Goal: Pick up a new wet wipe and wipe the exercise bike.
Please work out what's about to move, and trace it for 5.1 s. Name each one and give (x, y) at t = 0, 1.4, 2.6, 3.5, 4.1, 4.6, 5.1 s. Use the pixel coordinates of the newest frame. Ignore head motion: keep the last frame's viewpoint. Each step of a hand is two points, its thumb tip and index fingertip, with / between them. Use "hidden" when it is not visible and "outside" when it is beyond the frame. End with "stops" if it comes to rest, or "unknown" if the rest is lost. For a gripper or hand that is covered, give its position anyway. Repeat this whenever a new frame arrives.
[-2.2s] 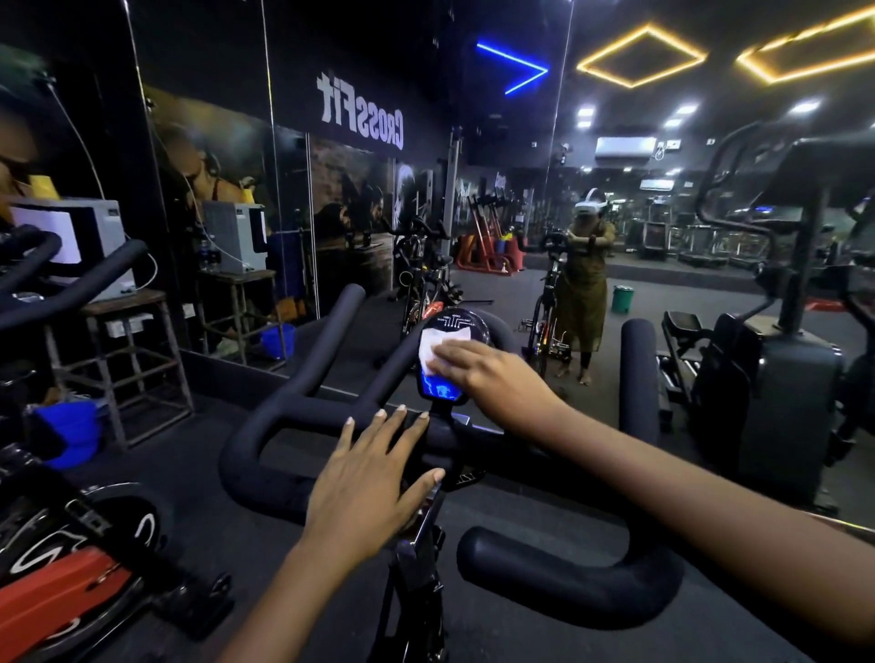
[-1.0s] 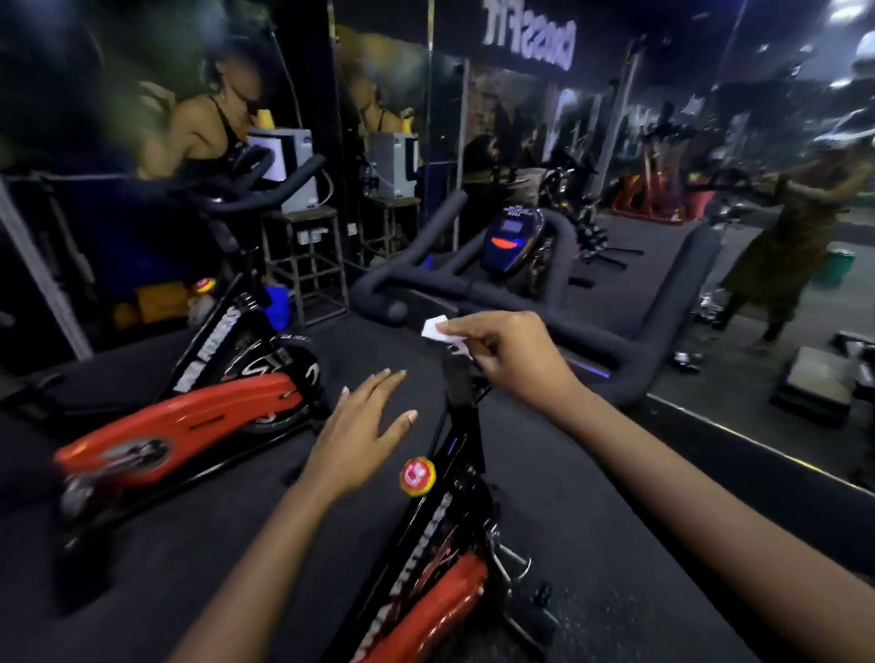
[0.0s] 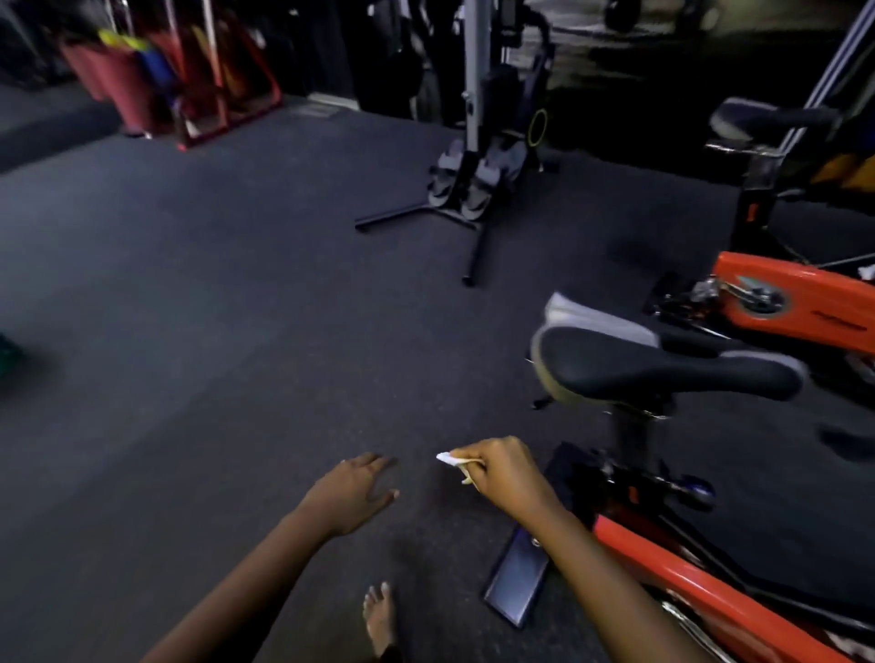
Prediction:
white wet wipe: (454, 461) (641, 223) outside outside outside outside outside
left hand: (401, 485)/(399, 446) (599, 205)/(614, 203) outside outside outside outside outside
right hand: (469, 461)/(444, 449) (641, 221)/(639, 232) outside outside outside outside outside

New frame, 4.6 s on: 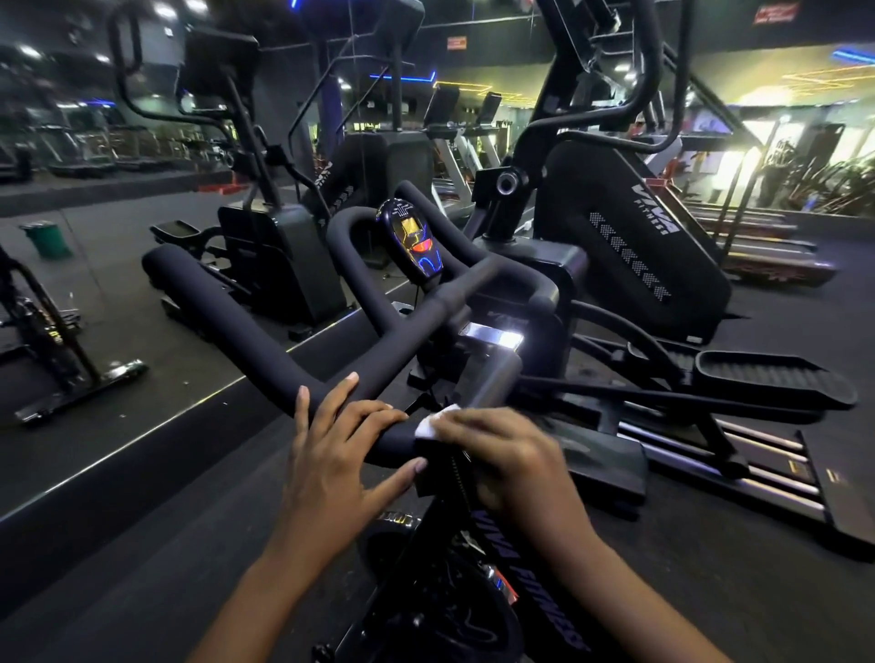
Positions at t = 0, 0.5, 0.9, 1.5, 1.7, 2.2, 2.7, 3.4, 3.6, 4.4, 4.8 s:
white wet wipe: (433, 424) (492, 403) (461, 436) (376, 436) (275, 343) (324, 413) (428, 303) (425, 296) (407, 315) (362, 271) (353, 240)
left hand: (422, 445)/(401, 415) (427, 447)/(408, 411) (426, 457)/(405, 412) (309, 433)/(256, 393) (282, 391)/(230, 381) (263, 379)/(233, 361) (345, 369)/(241, 372) (318, 370)/(242, 370) (317, 368)/(243, 368) (318, 343)/(217, 331) (320, 345)/(219, 332)
right hand: (457, 455)/(431, 415) (494, 457)/(489, 406) (492, 478)/(488, 419) (384, 465)/(355, 437) (281, 375)/(267, 358) (332, 433)/(328, 429) (439, 332)/(421, 318) (452, 321)/(434, 316) (426, 337)/(410, 342) (388, 294)/(359, 287) (373, 254)/(345, 251)

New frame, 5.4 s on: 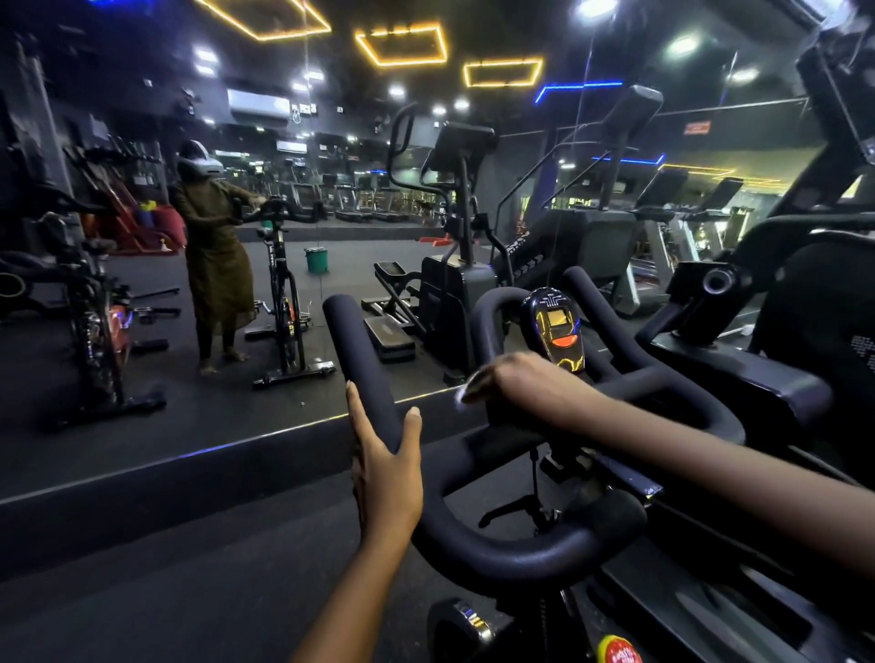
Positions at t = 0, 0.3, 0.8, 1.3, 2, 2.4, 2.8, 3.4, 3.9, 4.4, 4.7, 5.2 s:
white wet wipe: (468, 391) (339, 310) (406, 424) (366, 331) (481, 408) (524, 419) (587, 387) (601, 447) (648, 462) (649, 476) (671, 485) (625, 433)
left hand: (412, 406)/(347, 375) (400, 401)/(347, 377) (382, 406)/(346, 380) (388, 395)/(346, 379) (421, 419)/(362, 378) (519, 480)/(496, 399) (553, 509)/(538, 418) (608, 554)/(587, 458) (607, 548)/(581, 460) stops
right hand: (488, 392)/(466, 393) (358, 312)/(338, 305) (420, 445)/(393, 441) (391, 348)/(366, 328) (497, 410)/(463, 402) (521, 451)/(500, 435) (598, 419)/(591, 403) (608, 469)/(590, 457) (670, 490)/(633, 465) (671, 520)/(640, 479) (678, 535)/(667, 483) (642, 465)/(623, 435)

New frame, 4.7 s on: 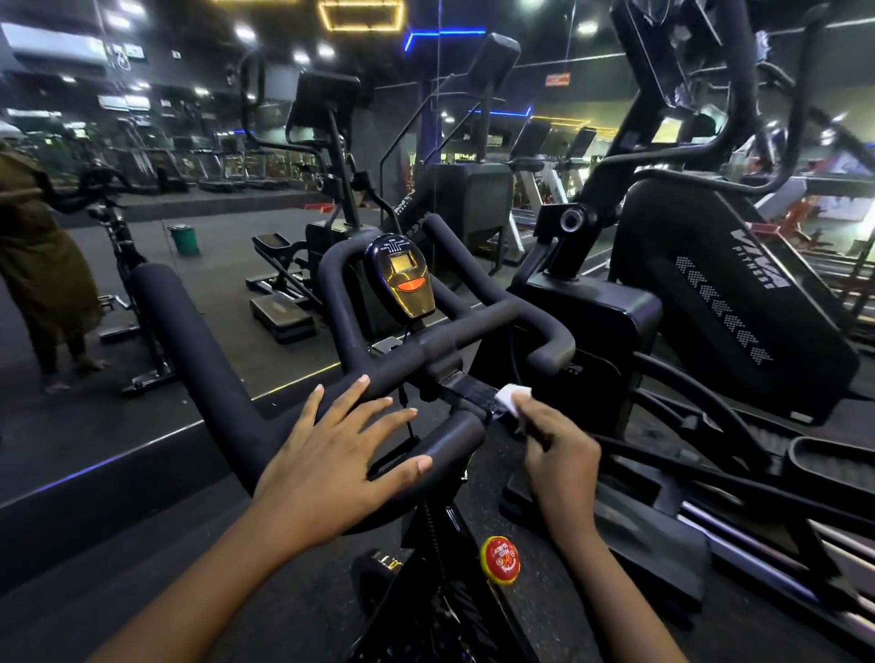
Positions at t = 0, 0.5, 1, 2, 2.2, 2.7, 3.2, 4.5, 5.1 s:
white wet wipe: (511, 398) (471, 361) (493, 387) (495, 437) (504, 481) outside hidden hidden hidden
left hand: (425, 460)/(424, 394) (423, 463)/(423, 396) (424, 460)/(423, 392) (422, 447)/(418, 393) (409, 474)/(418, 409) outside unknown
right hand: (520, 438)/(508, 397) (487, 386)/(469, 363) (512, 403)/(484, 386) (507, 471)/(504, 438) (530, 522)/(518, 484) outside unknown

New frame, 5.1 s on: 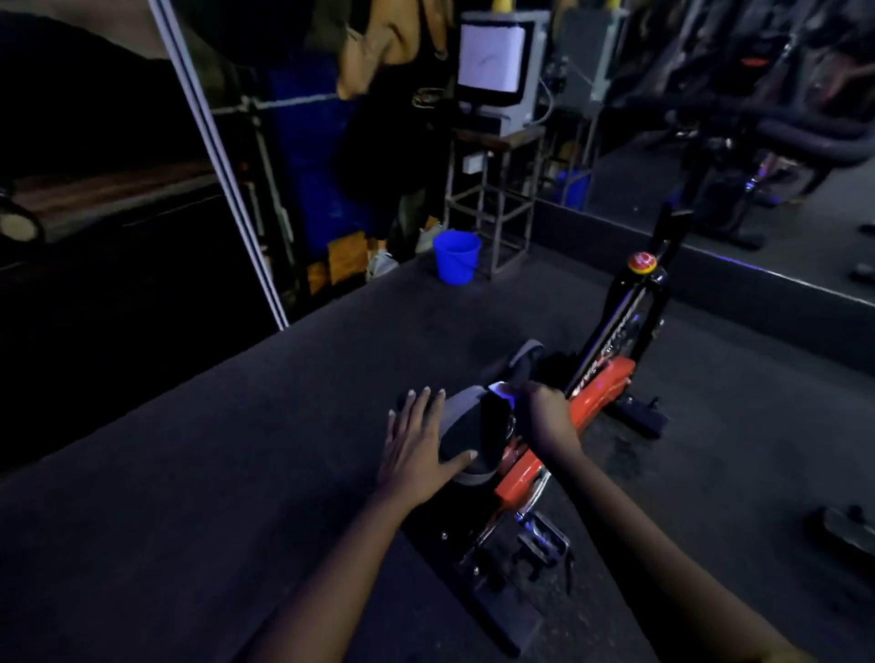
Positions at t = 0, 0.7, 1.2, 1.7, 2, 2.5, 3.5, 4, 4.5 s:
white wet wipe: (502, 392) (460, 379) (445, 394) (419, 389) (488, 358) (498, 357) (534, 361) (502, 422) (536, 374)
left hand: (471, 443)/(435, 380) (450, 456)/(409, 390) (443, 456)/(409, 394) (430, 420)/(404, 370) (456, 396)/(448, 366) (454, 394)/(452, 371) (467, 412)/(475, 365) stops
right hand: (502, 401)/(495, 388) (459, 391)/(455, 385) (451, 423)/(442, 407) (426, 405)/(421, 398) (488, 378)/(485, 369) (497, 374)/(495, 364) (537, 380)/(536, 364) (505, 449)/(503, 421) (532, 391)/(537, 370)

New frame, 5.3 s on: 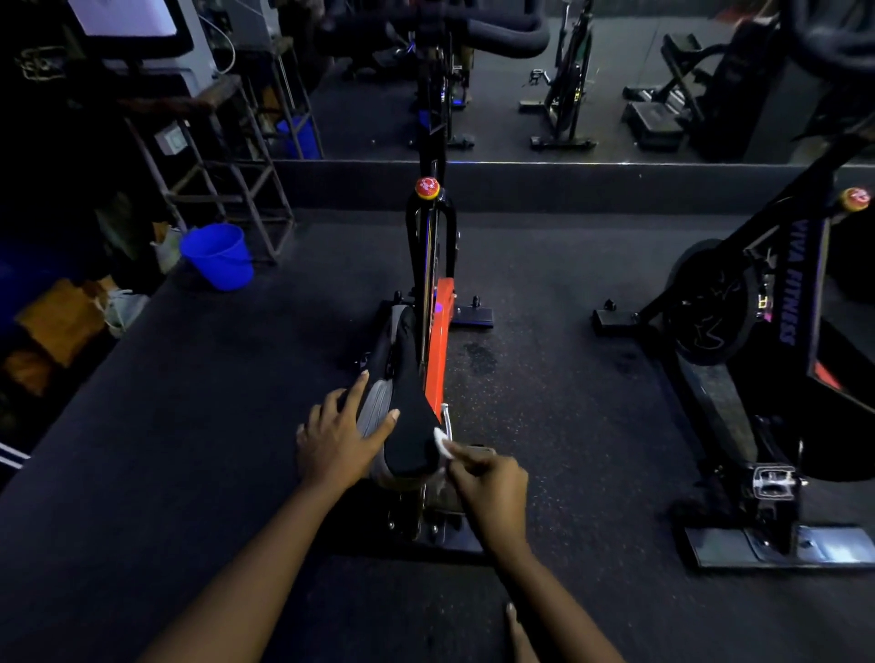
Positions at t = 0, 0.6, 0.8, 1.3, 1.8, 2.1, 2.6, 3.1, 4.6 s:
white wet wipe: (443, 443) (399, 399) (351, 357) (341, 390) (358, 375) (384, 322) (413, 325) (399, 313) (497, 278)
left hand: (394, 409)/(360, 365) (383, 423)/(346, 400) (394, 424)/(357, 414) (410, 411)/(371, 420) (412, 402)/(368, 421) (411, 378)/(368, 384) (409, 369)/(367, 388) (412, 396)/(363, 397) (444, 312)/(415, 289)
right hand: (458, 453)/(451, 432) (413, 404)/(397, 386) (372, 361)/(355, 354) (353, 362)/(333, 377) (382, 362)/(355, 369) (417, 324)/(384, 334) (421, 342)/(409, 340) (421, 337)/(397, 327) (516, 279)/(500, 260)

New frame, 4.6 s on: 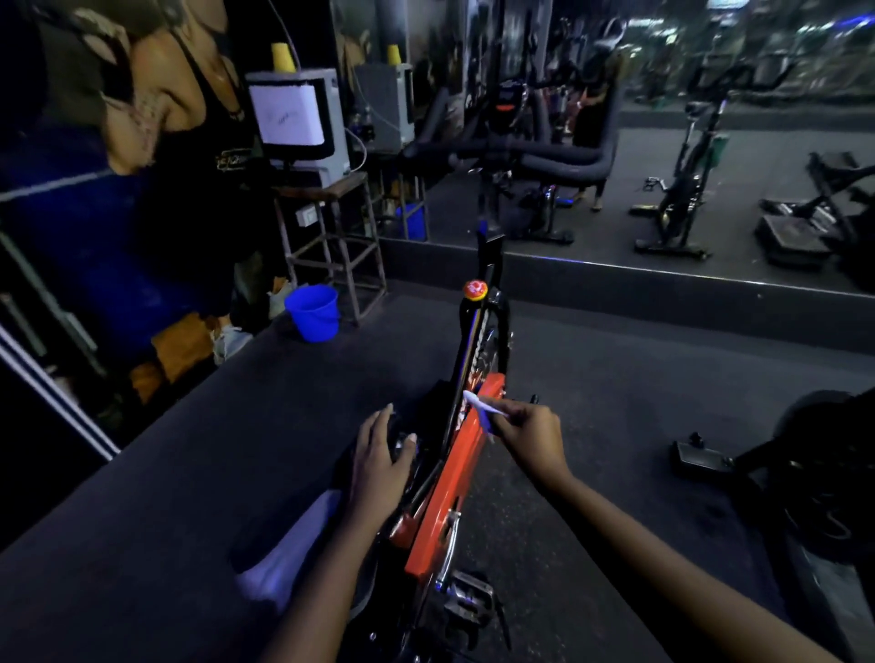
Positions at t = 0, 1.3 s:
white wet wipe: (480, 406) (633, 136)
left hand: (415, 431)/(396, 399) (611, 133)/(590, 116)
right hand: (500, 412)/(486, 388) (645, 141)/(633, 128)

